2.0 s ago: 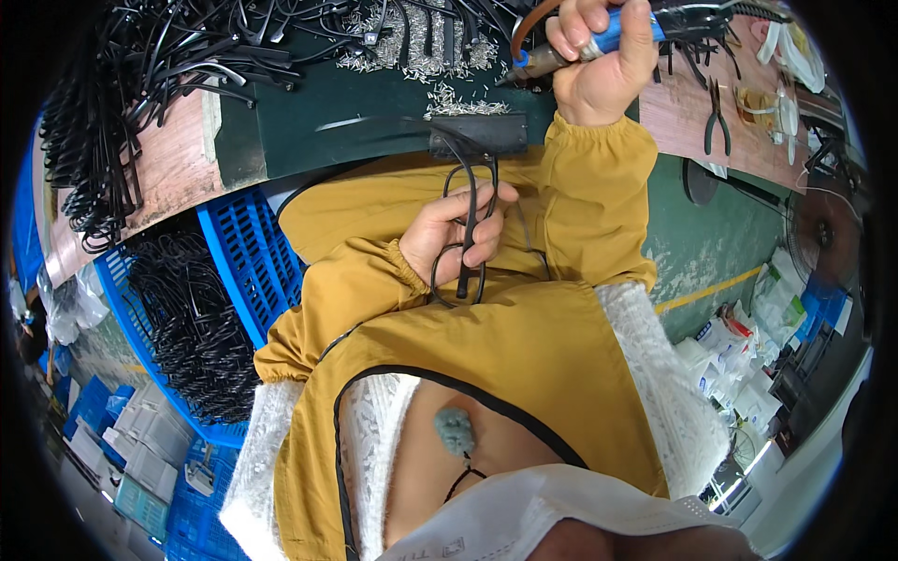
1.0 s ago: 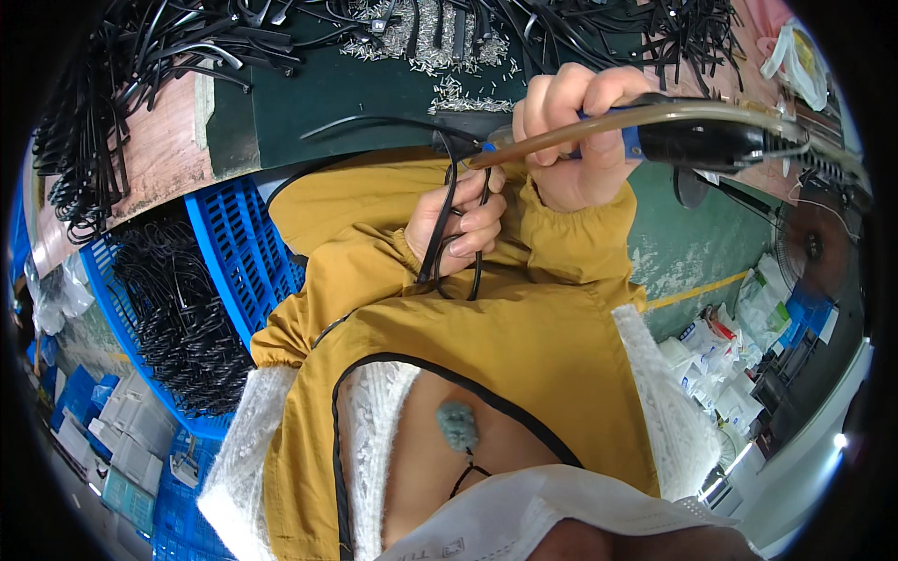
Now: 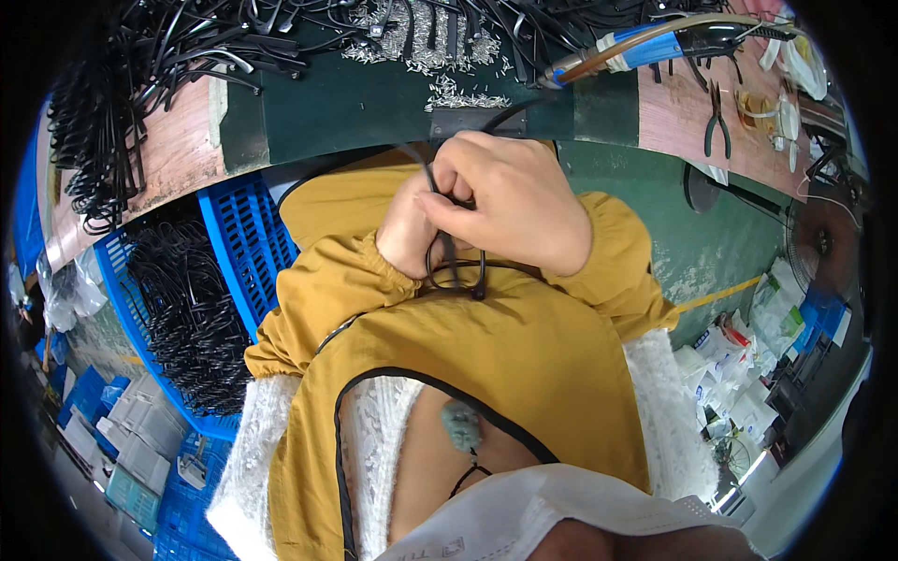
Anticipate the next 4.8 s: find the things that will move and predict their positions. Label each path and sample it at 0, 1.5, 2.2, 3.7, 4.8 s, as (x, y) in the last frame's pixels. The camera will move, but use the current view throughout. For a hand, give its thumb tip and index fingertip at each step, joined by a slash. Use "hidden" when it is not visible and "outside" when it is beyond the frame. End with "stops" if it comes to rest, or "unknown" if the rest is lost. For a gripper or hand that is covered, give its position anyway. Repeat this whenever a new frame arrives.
blue and black electric screwdriver: (645, 46) (645, 46) (645, 46) (642, 50) (664, 57)
black eyeglass frame: (456, 231) (424, 177) (471, 211) (277, 150) (186, 149)
left hand: (450, 162)/(474, 182) (459, 179)/(421, 143) (468, 208)/(496, 175) (293, 131)/(302, 117) outside
right hand: (443, 196)/(461, 182) (520, 132)/(519, 125) (668, 49)/(661, 13) (697, 56)/(636, 21) (626, 7)/(649, 5)

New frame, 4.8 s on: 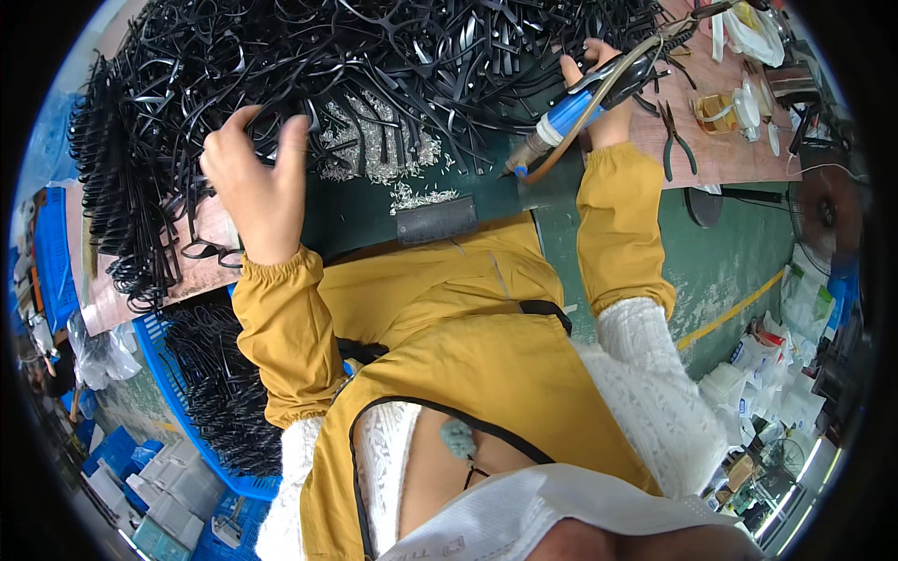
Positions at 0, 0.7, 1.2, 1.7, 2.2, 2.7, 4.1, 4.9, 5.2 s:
black eyeglass frame: hidden hidden (171, 180) (377, 271) (407, 281) (413, 281) (323, 263) (317, 228) (313, 222)
black temple arm: hidden hidden hidden (493, 183) (476, 188) (465, 203) (427, 268) (343, 276) (314, 279)
left hand: (297, 119)/(264, 108) (253, 37)/(208, 70) (167, 165)/(199, 148) (400, 270)/(352, 238) (445, 279)/(403, 260) (449, 273)/(410, 257) (314, 238)/(321, 225) (292, 187)/(320, 206) (283, 192)/(316, 217)
right hand: (562, 59)/(584, 47) (627, 59)/(623, 44) (742, 136)/(721, 124) (440, 202)/(436, 193) (438, 198)/(437, 194) (432, 204)/(428, 202) (322, 171)/(318, 169) (364, 103)/(348, 63) (319, 69)/(303, 49)

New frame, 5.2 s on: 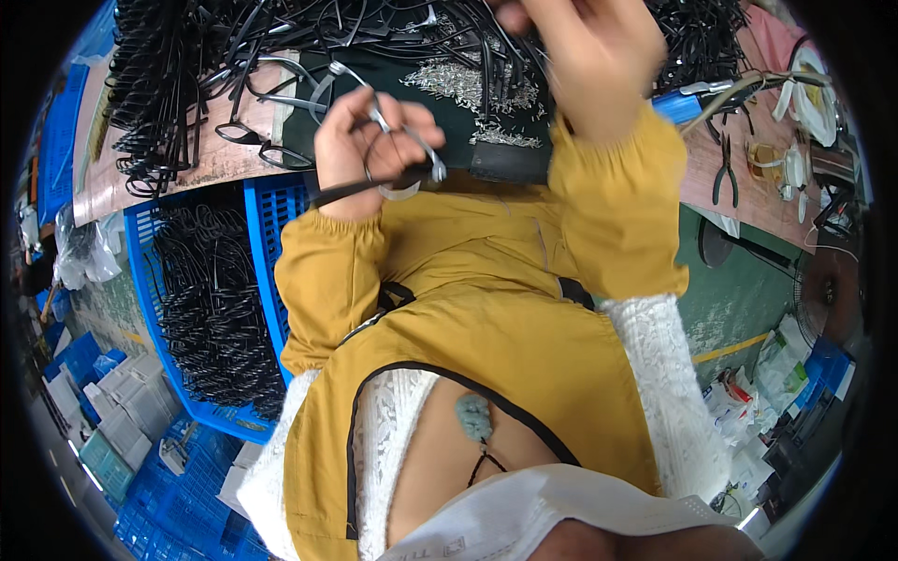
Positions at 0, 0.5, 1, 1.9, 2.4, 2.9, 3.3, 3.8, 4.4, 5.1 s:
blue and black electric screwdriver: (676, 107) (676, 107) (676, 107) (661, 99) (643, 108) (627, 127) (650, 86) (629, 100) (600, 79) (680, 99)
black eyeglass frame: (386, 123) (490, 226) (496, 227) (464, 190) (503, 237) (497, 235) (483, 214) (475, 220) (464, 220) hidden
black temple arm: (368, 185) (467, 291) (544, 285) (426, 297) (402, 250) (400, 247) (396, 265) (560, 200) (556, 213) hidden
black temple arm: hidden (573, 135) (550, 131) (407, 79) (458, 126) (460, 125) (400, 99) (518, 323) (503, 322) hidden
left hand: (361, 84)/(394, 117) (502, 197)/(532, 197) (508, 192)/(529, 195) (471, 145)/(501, 139) (517, 189)/(532, 198) (512, 182)/(530, 193) (470, 153)/(520, 171) (497, 200)/(509, 192) (488, 200)/(495, 187) (218, 146)/(198, 106)
right hand: outside (527, 150)/(530, 139) (523, 144)/(526, 139) (699, 72)/(669, 31) (651, 93)/(640, 59) (580, 120)/(601, 100) (664, 44)/(655, 37) (626, 75)/(613, 42) (591, 61)/(577, 55) (710, 96)/(687, 73)

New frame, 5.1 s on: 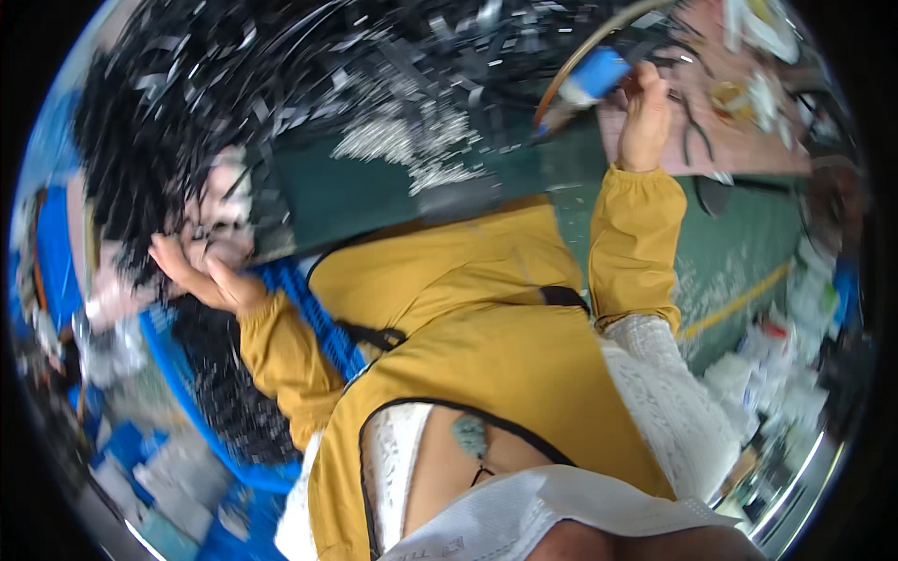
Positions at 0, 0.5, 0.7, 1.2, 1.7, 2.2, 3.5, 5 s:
black eyeglass frame: hidden hidden hidden hidden (458, 233) (416, 213) (379, 221) (461, 264)
black temple arm: hidden hidden hidden hidden (565, 156) (591, 158) (463, 247) (437, 259)
left hand: (207, 254)/(179, 224) (256, 121)/(239, 103) (333, 6)/(300, 5) outside (444, 193)/(456, 181) (377, 198)/(400, 188) (384, 219)/(375, 178) (464, 223)/(496, 217)
right hand: (652, 64)/(624, 47) (584, 82)/(594, 74) (584, 45)/(589, 15) (666, 169)/(657, 176) (522, 164)/(515, 161) (535, 162)/(535, 153) (461, 109)/(446, 74) (503, 182)/(498, 173)

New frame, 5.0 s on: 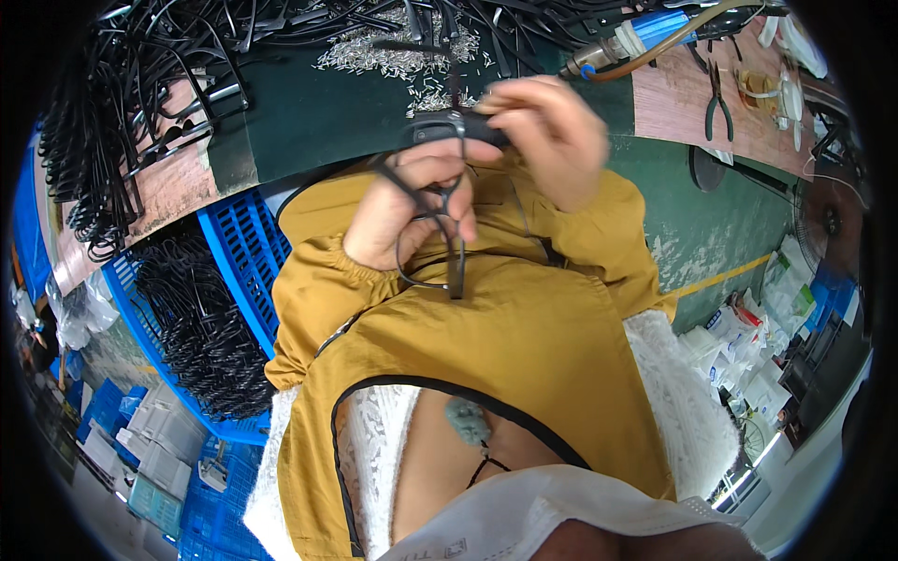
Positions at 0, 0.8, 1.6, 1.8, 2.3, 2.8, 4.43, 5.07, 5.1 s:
blue and black electric screwdriver: (657, 28) (603, 17) (602, 59) (620, 30) (603, 48) (579, 31) (660, 51) (680, 56) (680, 56)
black eyeglass frame: (443, 208) (466, 221) (464, 219) (404, 186) (430, 206) (447, 217) (143, 207) hidden hidden
black temple arm: (414, 199) (378, 249) (398, 222) (356, 207) (534, 182) (529, 181) hidden hidden hidden
black temple arm: (442, 53) (395, 94) (408, 94) (268, 110) (506, 301) (515, 316) hidden hidden hidden
left hand: (451, 158)/(490, 154) (470, 170)/(489, 172) (467, 158)/(494, 164) (376, 145)/(424, 119) (448, 177)/(461, 162) (444, 197)/(460, 180) (159, 192)/(132, 196) (210, 30)/(199, 31) (231, 3)/(217, 1)
right hand: (505, 112)/(499, 101) outside (602, 41)/(580, 47) outside (590, 0)/outside (541, 2)/(541, 3) (669, 30)/(646, 6) (600, 5)/outside (606, 3)/outside

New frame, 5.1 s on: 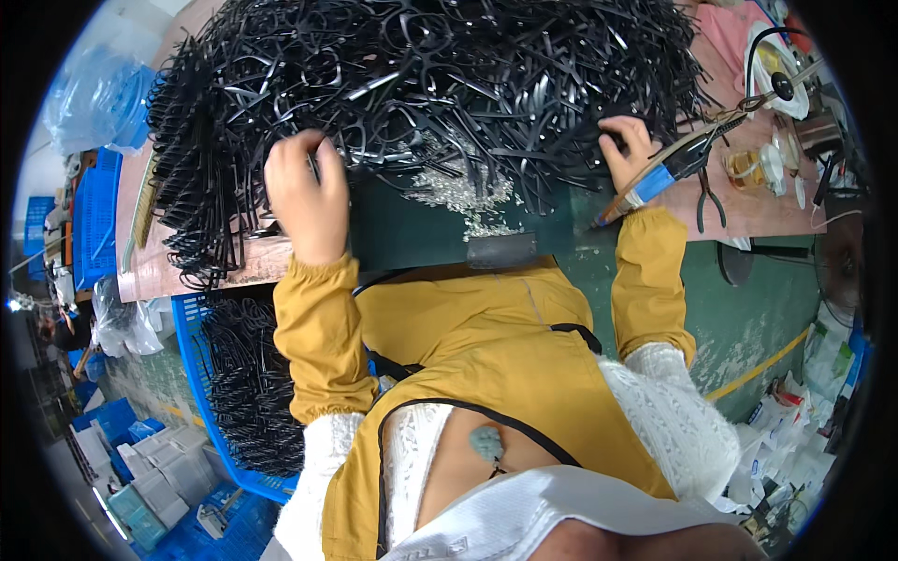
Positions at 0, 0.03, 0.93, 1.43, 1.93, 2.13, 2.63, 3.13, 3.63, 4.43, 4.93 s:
blue and black electric screwdriver: (652, 182) (652, 182) (652, 182) (652, 182) (652, 182) (652, 182) (652, 182) (652, 182) (652, 182) (618, 161) (590, 201)
black eyeglass frame: hidden hidden hidden (458, 266) (481, 297) (486, 302) (420, 263) (483, 301) (499, 308) (459, 276) (505, 314)
black temple arm: hidden hidden (748, 288) (570, 237) (563, 208) (558, 228) (505, 301) (460, 353) (532, 352) (429, 382) (414, 340)
black temple arm: hidden hidden hidden hidden hidden hidden hidden (561, 211) (524, 217) (417, 203) (456, 223)
left hand: (333, 150)/(325, 148) (351, 136)/(341, 130) (383, 91)/(396, 118) (473, 263)/(459, 239) (510, 301)/(480, 273) (514, 303)/(487, 280) (416, 232)/(441, 237) (479, 265)/(511, 285) (504, 277)/(528, 273) (448, 245)/(475, 229) (511, 271)/(526, 269)
right hand: (606, 137)/(606, 123) (610, 134)/(610, 123) (746, 286)/(742, 257) (540, 232)/(534, 226) (526, 216)/(522, 212) (516, 226)/(515, 224) (482, 66)/(480, 49) (520, 224)/(521, 220) (511, 241)/(510, 234) (651, 131)/(609, 104) (617, 197)/(576, 166)

